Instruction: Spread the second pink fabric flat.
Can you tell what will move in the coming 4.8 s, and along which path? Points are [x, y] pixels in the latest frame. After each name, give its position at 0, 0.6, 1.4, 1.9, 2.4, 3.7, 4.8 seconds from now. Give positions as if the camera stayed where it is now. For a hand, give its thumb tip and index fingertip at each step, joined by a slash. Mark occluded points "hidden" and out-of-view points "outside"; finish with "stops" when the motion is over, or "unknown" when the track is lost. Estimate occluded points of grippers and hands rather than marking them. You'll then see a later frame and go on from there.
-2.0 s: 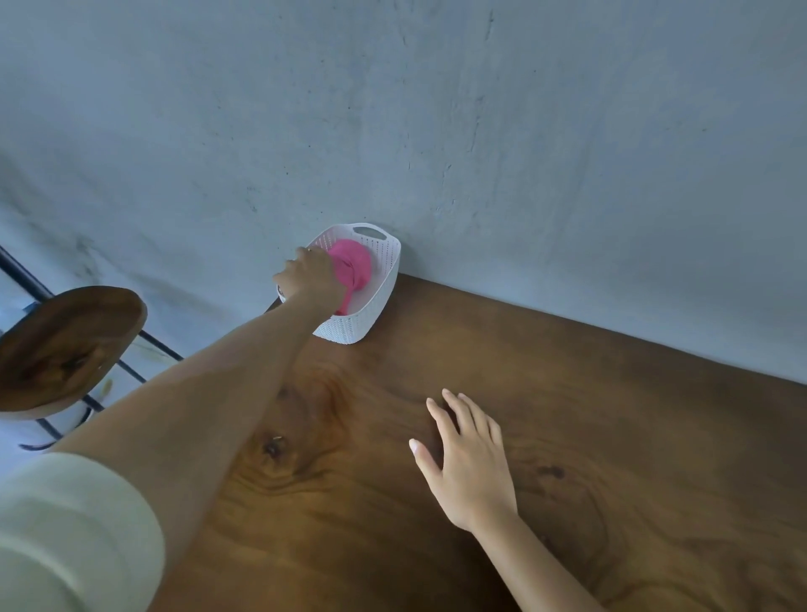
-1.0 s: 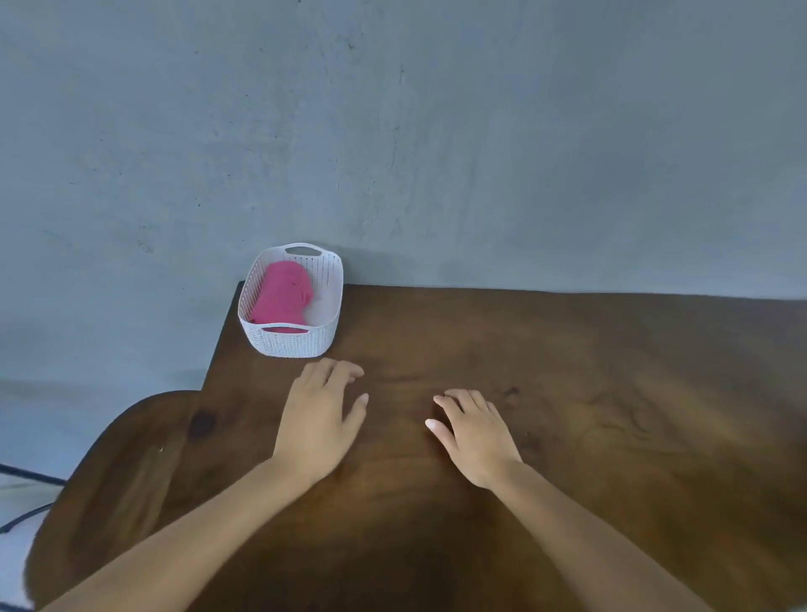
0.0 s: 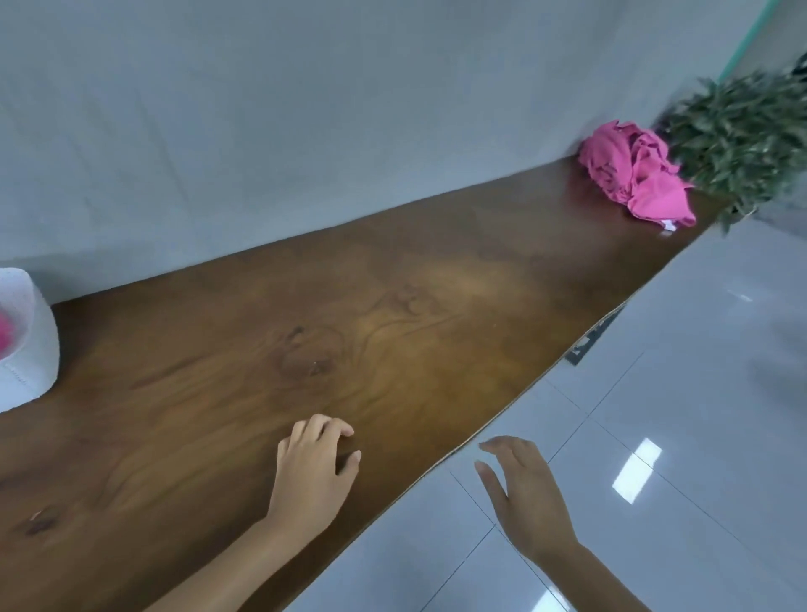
large pink fabric sheet: [649, 180] [649, 180] [649, 180] [649, 180] [649, 180] [662, 166] [654, 202]
left hand: [357, 451]/[354, 436] [500, 400]/[500, 395] [582, 302]/[581, 297] [588, 253]/[574, 243] [587, 241]/[573, 233] [589, 239]/[574, 231] [636, 216]/[626, 222]
right hand: [484, 460]/[479, 450] [656, 447]/[636, 434] [720, 354]/[703, 355] [717, 304]/[699, 312] [692, 241]/[686, 241] [701, 161]/[701, 166] [673, 218]/[670, 219]

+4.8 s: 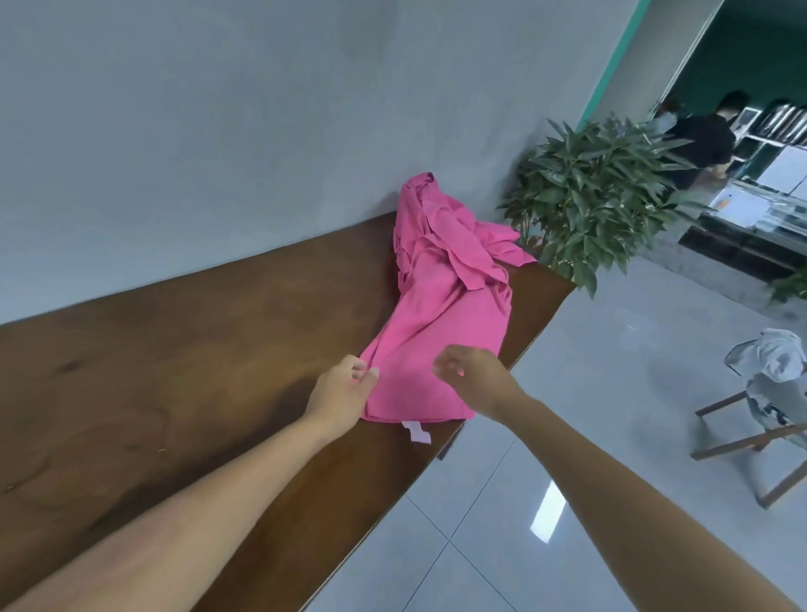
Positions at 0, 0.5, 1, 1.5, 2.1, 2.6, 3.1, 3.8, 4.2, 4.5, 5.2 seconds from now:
large pink fabric sheet: [444, 313] [451, 312] [448, 316] [390, 346] [241, 455] [215, 494] [211, 512] outside outside hidden hidden
left hand: [375, 368]/[370, 372] [360, 380]/[354, 387] [360, 375]/[350, 387] [228, 369]/[218, 383] outside outside outside outside unknown
right hand: [438, 371]/[437, 370] [420, 408]/[428, 410] [430, 412]/[425, 410] [460, 419]/[450, 403] [445, 496]/[435, 487] [485, 452]/[474, 443] [437, 478]/[435, 470] outside unknown

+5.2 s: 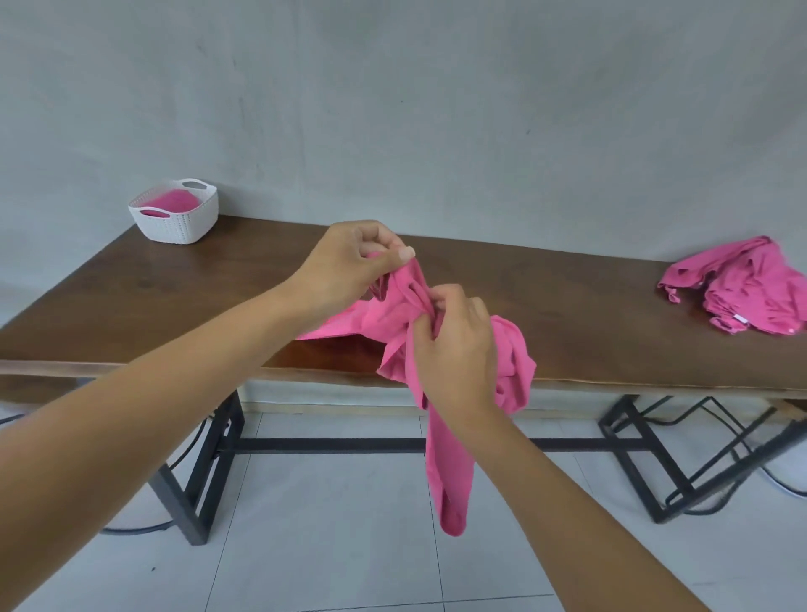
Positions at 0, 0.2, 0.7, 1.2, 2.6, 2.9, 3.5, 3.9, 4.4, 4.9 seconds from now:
large pink fabric sheet: [422, 347] [443, 370] outside outside outside outside outside outside outside outside
left hand: [411, 253]/[402, 262] [450, 274]/[434, 266] [535, 468]/[571, 403] [522, 487]/[540, 458] [445, 331]/[437, 381] [563, 518]/[515, 513] outside [600, 499]/[587, 525] [307, 396]/[294, 388] [184, 478]/[200, 485]
right hand: [427, 312]/[427, 301] [497, 325]/[489, 331] [677, 440]/[660, 456] [621, 513]/[616, 542] [440, 607]/outside outside outside outside outside outside

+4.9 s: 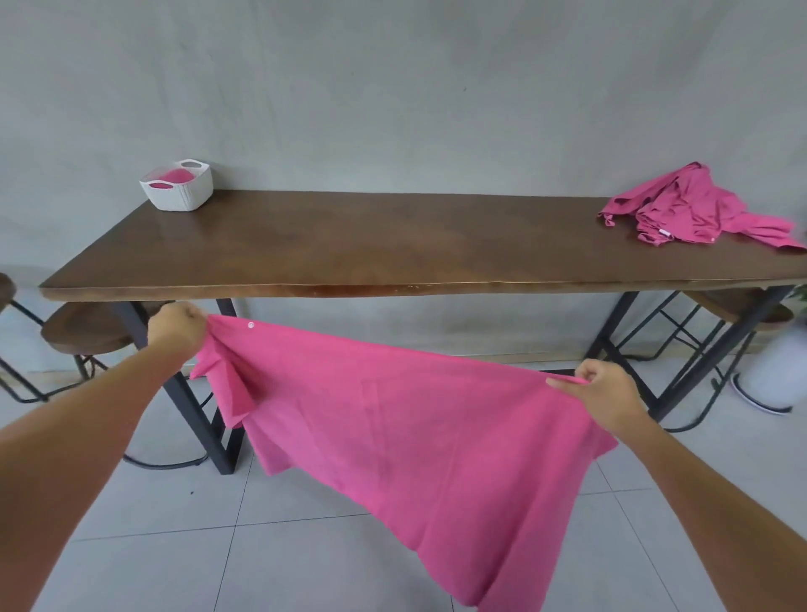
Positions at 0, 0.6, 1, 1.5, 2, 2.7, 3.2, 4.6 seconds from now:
large pink fabric sheet: [416, 442] [370, 412] [363, 392] [365, 351] [383, 318] [391, 309] [385, 284] [369, 269]
left hand: [192, 317]/[203, 329] [231, 298]/[226, 314] [243, 285]/[233, 293] [256, 266]/[248, 270] [282, 260]/[278, 259] [296, 226]/[293, 227] [300, 201]/[296, 202] [290, 183]/[282, 181]
right hand: [547, 382]/[588, 391] [523, 326]/[529, 335] [503, 295]/[503, 302] [498, 268]/[499, 276] [494, 259]/[492, 261] [476, 228]/[477, 231] [459, 206]/[460, 209] [406, 190]/[409, 190]

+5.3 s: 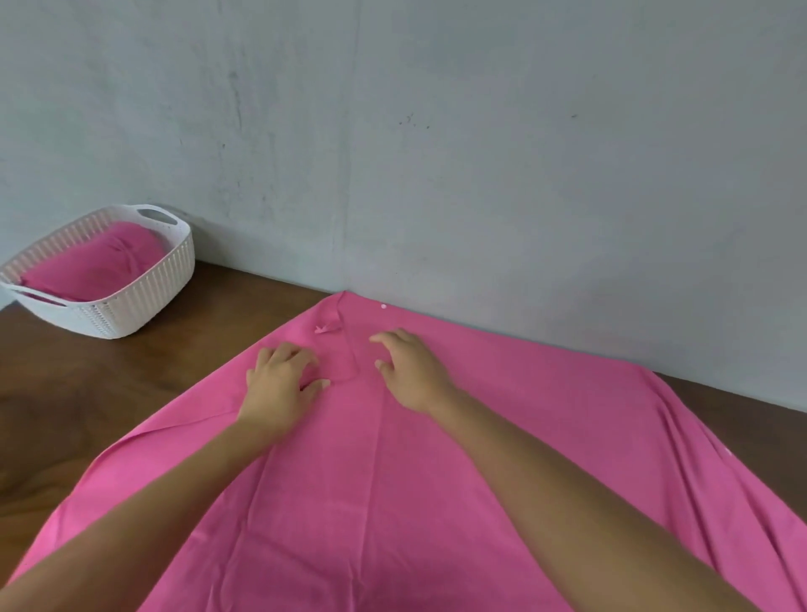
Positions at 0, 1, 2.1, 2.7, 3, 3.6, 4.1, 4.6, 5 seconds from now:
large pink fabric sheet: [435, 498] [436, 481] [433, 493] [455, 555] [455, 555] [455, 555] outside [492, 602] [515, 611]
left hand: [323, 383]/[315, 368] [238, 288]/[233, 298] [269, 317]/[256, 292] [232, 584]/[227, 533] outside outside outside outside outside
right hand: [381, 359]/[373, 337] [324, 318]/[322, 310] [362, 389]/[376, 361] [383, 580]/[386, 523] outside outside outside outside outside

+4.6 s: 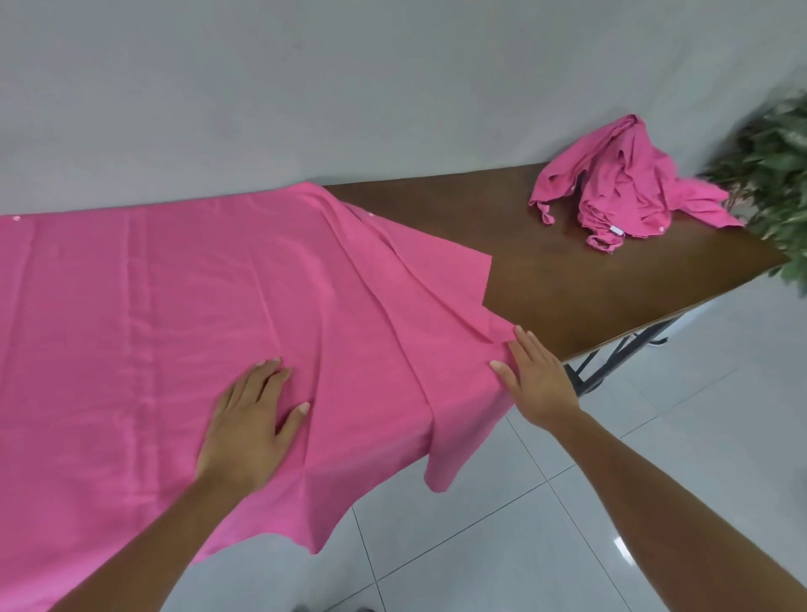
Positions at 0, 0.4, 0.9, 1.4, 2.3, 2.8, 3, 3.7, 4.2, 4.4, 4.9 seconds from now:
large pink fabric sheet: [170, 379] [172, 369] [190, 357] [262, 357] [299, 356] [324, 333] [330, 314] [358, 286] [392, 255] [424, 233] [424, 233]
left hand: [302, 404]/[286, 374] [318, 394]/[293, 377] [348, 394]/[329, 364] [359, 396]/[332, 353] [368, 384]/[337, 356] [383, 285]/[355, 272] [369, 265]/[337, 255] [364, 267]/[337, 252] [372, 261]/[344, 249] [403, 253]/[380, 240] [482, 260]/[465, 245]
right hand: [496, 360]/[510, 335] [516, 358]/[533, 360] [519, 369]/[536, 343] [564, 327]/[564, 301] [576, 295]/[571, 280] [519, 239]/[517, 236] [477, 241]/[476, 230] [463, 199]/[474, 186] [467, 193]/[476, 183] [486, 209]/[489, 199] [559, 280]/[559, 261]

